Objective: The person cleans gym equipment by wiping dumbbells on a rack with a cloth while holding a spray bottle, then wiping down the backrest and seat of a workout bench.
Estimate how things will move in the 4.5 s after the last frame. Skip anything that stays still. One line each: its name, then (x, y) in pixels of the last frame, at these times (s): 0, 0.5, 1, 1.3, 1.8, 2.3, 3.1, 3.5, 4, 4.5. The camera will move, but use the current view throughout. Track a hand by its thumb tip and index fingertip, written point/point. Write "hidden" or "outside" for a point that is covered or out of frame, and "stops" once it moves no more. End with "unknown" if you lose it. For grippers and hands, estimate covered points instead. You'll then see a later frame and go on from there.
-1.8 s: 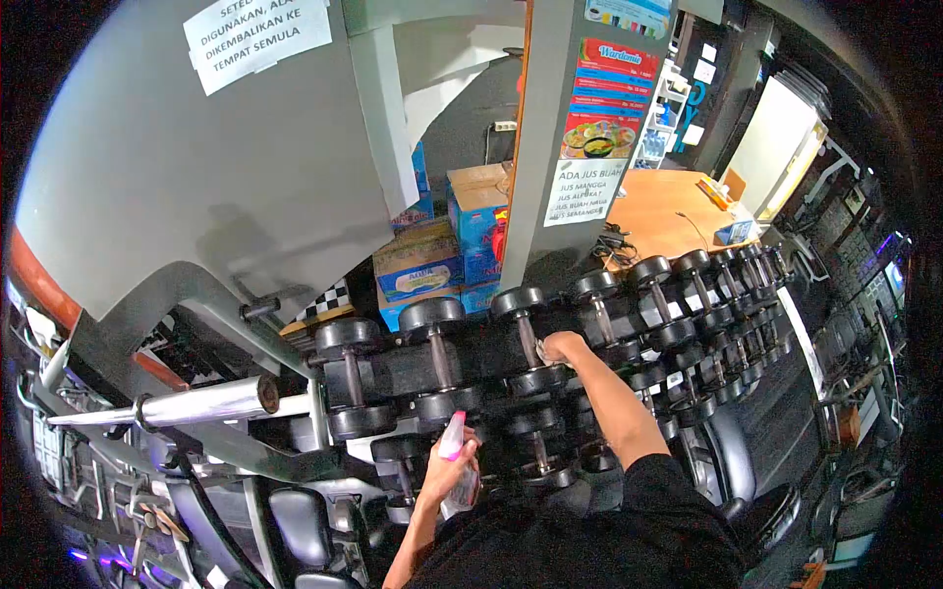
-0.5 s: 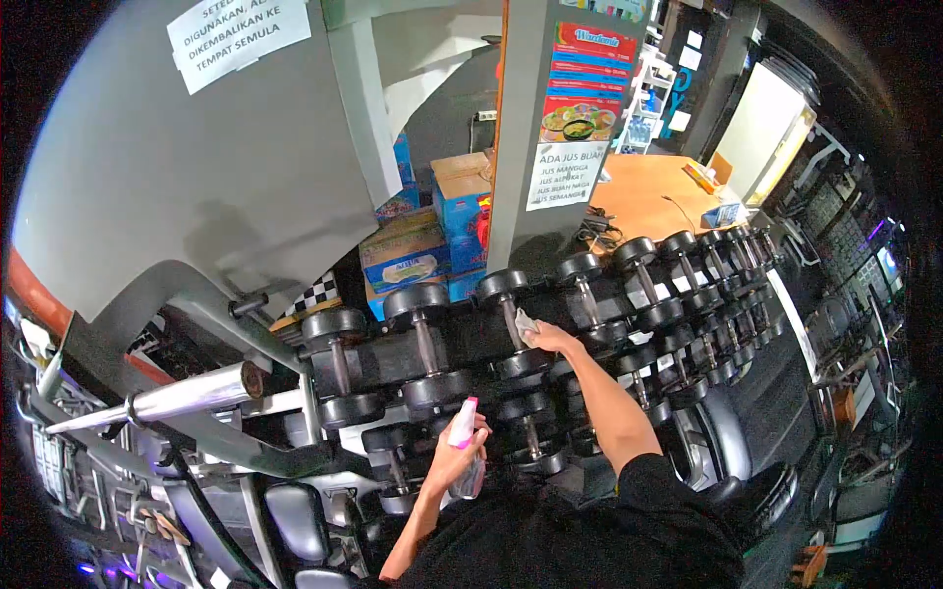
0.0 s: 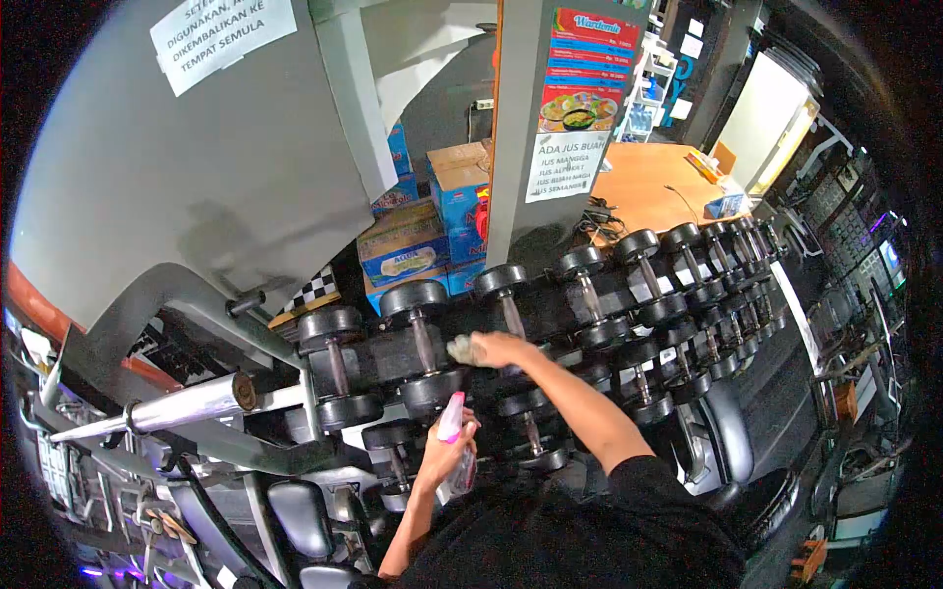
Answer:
clear spray bottle with pink and white nozzle: (455, 448) (451, 448) (469, 433) (464, 450) (473, 451) (451, 450) (505, 492) (499, 557) outside outside
grey-beige cleaning cloth: (463, 349) (490, 346) (564, 339) (538, 390) (517, 392) (508, 389) (557, 464) (548, 524) (570, 562) (569, 574)
left hand: (473, 420)/(471, 411) (469, 423)/(466, 413) (487, 409)/(485, 396) (480, 423)/(481, 415) (491, 429)/(490, 419) (467, 427)/(465, 418) (533, 471)/(531, 453) (520, 537)/(514, 520) outside/(487, 583) outside
right hand: (476, 353)/(479, 341) (505, 346)/(500, 334) (571, 345)/(583, 340) (545, 378)/(539, 374) (515, 396)/(520, 384) (526, 377)/(510, 375) (560, 484)/(564, 458) (567, 522)/(556, 509) (595, 551)/(577, 541) (581, 572)/(574, 558)

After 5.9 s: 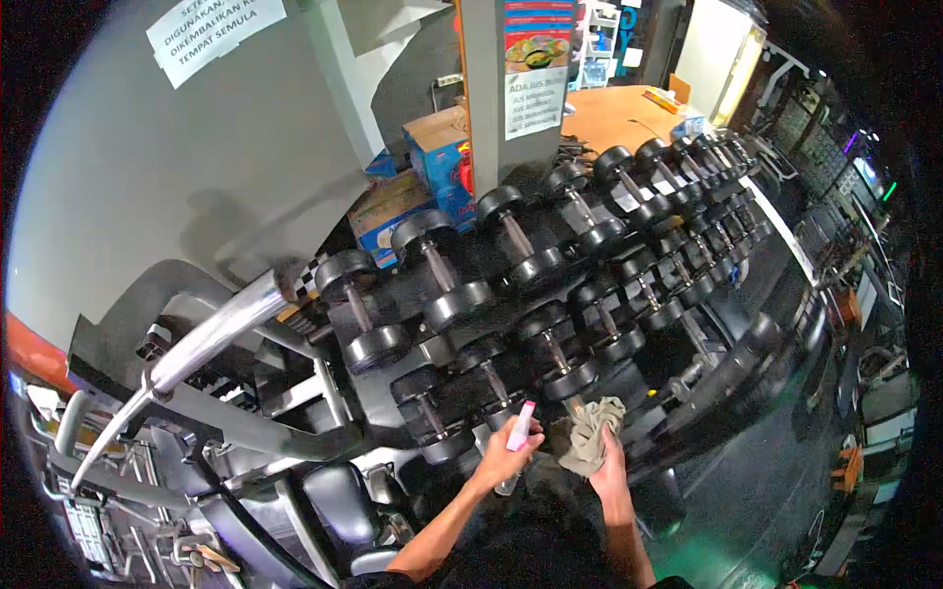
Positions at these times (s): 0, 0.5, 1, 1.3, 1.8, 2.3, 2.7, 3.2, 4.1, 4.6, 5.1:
clear spray bottle with pink and white nozzle: (514, 448) (533, 362) (531, 365) (529, 370) (531, 366) (519, 375) (514, 379) (528, 376) (534, 387) (535, 391) (528, 394)
grey-beige cleaning cloth: (591, 433) (600, 363) (540, 311) (514, 331) (563, 308) (568, 304) hidden hidden hidden (518, 308) hidden
left hand: (540, 432)/(536, 422) (555, 341)/(548, 343) (541, 353)/(536, 345) (537, 359)/(531, 352) (541, 355)/(535, 348) (531, 364)/(524, 357) (526, 369)/(519, 363) (536, 366)/(531, 359) (544, 377)/(537, 372) (545, 381)/(538, 376) (537, 384)/(530, 378)
right hand: (608, 421)/(591, 411) (605, 350)/(610, 353) (540, 321)/(536, 309) (514, 349)/(510, 341) (558, 315)/(552, 304) (558, 317)/(558, 305) (547, 292)/(546, 285) (541, 290)/(540, 281) (535, 281)/(532, 270) (524, 301)/(522, 296) (541, 295)/(540, 286)

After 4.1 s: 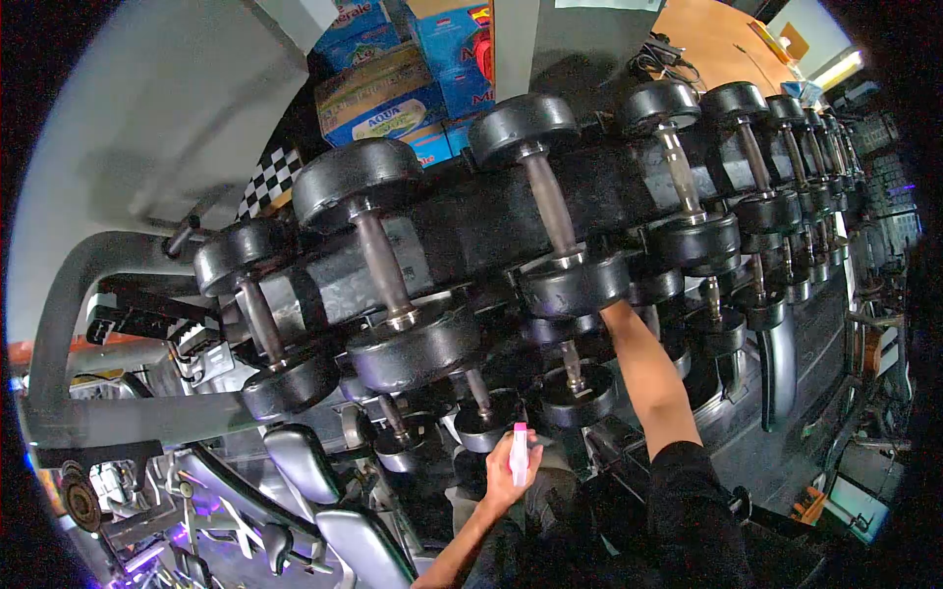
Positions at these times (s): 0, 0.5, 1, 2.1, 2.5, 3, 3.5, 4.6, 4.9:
clear spray bottle with pink and white nozzle: (519, 458) (519, 461) (508, 465) (512, 476) (498, 472) (502, 470) (489, 472) (499, 468) (507, 461)
grey-beige cleaning cloth: hidden (527, 317) hidden (517, 323) (600, 311) (563, 344) (592, 334) (557, 364) (631, 323)
left hand: (538, 444)/(531, 434) (538, 448)/(531, 438) (525, 450)/(518, 440) (531, 460)/(524, 450) (517, 456)/(512, 446) (521, 456)/(519, 448) (507, 455)/(503, 447) (520, 455)/(514, 445) (530, 446)/(524, 434)
right hand: (566, 260)/(565, 238) (538, 307)/(538, 294) (569, 264)/(572, 248) (529, 339)/(517, 330) (595, 322)/(597, 304) (568, 356)/(569, 340) (600, 313)/(597, 303) (576, 341)/(559, 338) (635, 324)/(647, 311)

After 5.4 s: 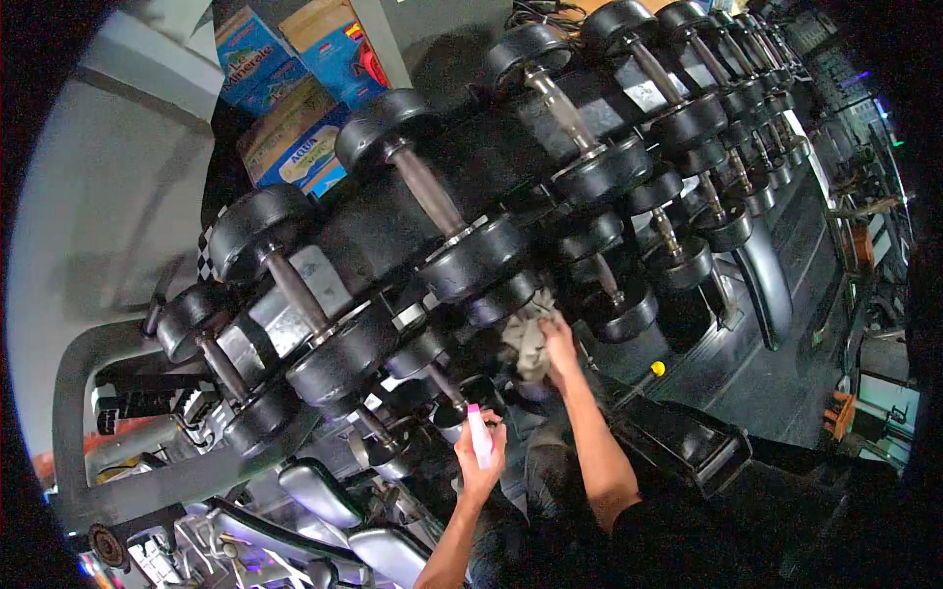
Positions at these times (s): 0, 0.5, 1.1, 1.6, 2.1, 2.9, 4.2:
clear spray bottle with pink and white nozzle: (480, 440) (472, 442) (483, 457) (500, 439) (514, 442) (507, 464) (498, 480)
grey-beige cleaning cloth: (529, 336) (533, 318) (523, 333) (594, 382) (516, 332) (494, 364) (495, 381)
left hand: (498, 422)/(488, 411) (491, 425)/(482, 415) (501, 448)/(493, 432) (524, 423)/(516, 415) (530, 425)/(521, 417) (522, 451)/(514, 439) (513, 471)/(505, 457)
right hand: (542, 316)/(540, 303) (543, 291)/(537, 287) (520, 349)/(511, 338) (617, 374)/(601, 357) (529, 349)/(521, 324) (497, 374)/(488, 354) (504, 378)/(507, 368)

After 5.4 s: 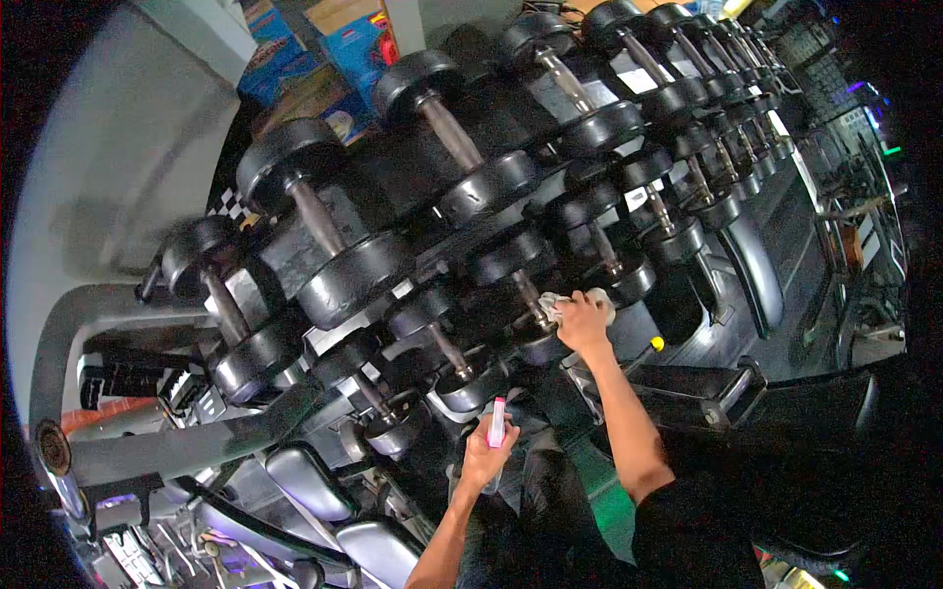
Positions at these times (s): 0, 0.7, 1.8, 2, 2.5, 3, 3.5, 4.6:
clear spray bottle with pink and white nozzle: (495, 437) (488, 447) (490, 450) (483, 453) (493, 450) (509, 434) (495, 447) (482, 479)
grey-beige cleaning cloth: (573, 306) (583, 301) (528, 351) (526, 353) (566, 361) (573, 371) (544, 370) (569, 381)
left hand: (517, 426)/(509, 415) (511, 436)/(504, 423) (513, 441)/(505, 427) (505, 442)/(498, 428) (514, 439)/(507, 427) (532, 425)/(524, 412) (515, 437)/(508, 424) (507, 468)/(500, 453)
right hand: (563, 315)/(564, 302) (582, 313)/(592, 302) (517, 373)/(513, 359) (533, 371)/(520, 358) (574, 327)/(562, 325) (597, 356)/(592, 350) (567, 343)/(559, 338) (595, 373)/(575, 362)

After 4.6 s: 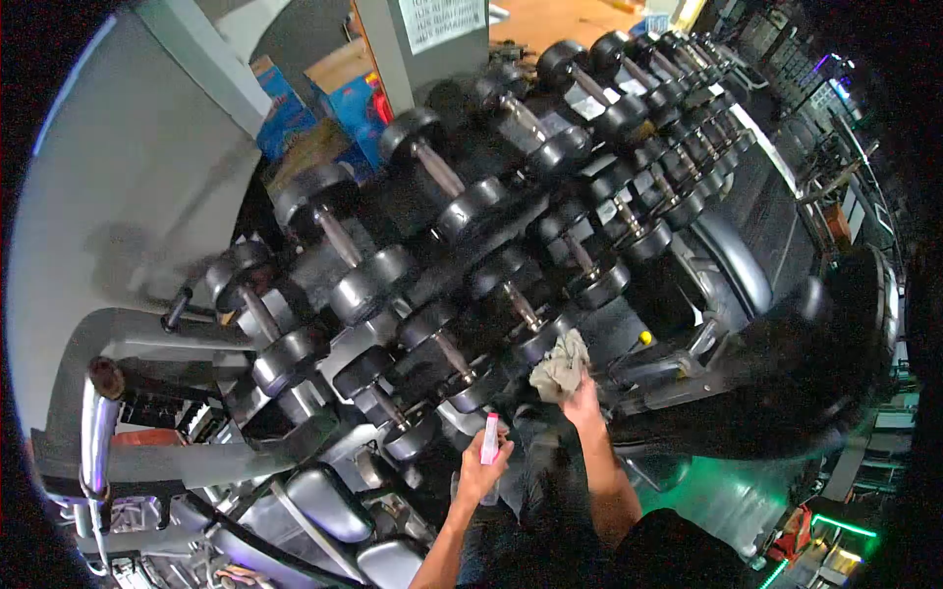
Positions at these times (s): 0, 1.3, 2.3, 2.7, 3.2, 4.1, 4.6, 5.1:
clear spray bottle with pink and white nozzle: (489, 454) outside outside outside (770, 588) (746, 553) (713, 557) (697, 553)
grey-beige cleaning cloth: (560, 367) (692, 521) (736, 557) (752, 563) (784, 524) (777, 492) (777, 495) (767, 499)
left hand: (510, 440)/(504, 429) (645, 572)/(637, 560) outside outside (801, 569)/(796, 564) (764, 534)/(760, 532) (725, 540)/(721, 539) (709, 539)/(704, 538)
right hand: (581, 357)/(562, 350) (707, 531)/(688, 503) (756, 550)/(743, 539) (772, 555)/(760, 549) (802, 515)/(796, 507) (792, 484)/(784, 475) (793, 482)/(783, 478) (783, 487)/(771, 485)

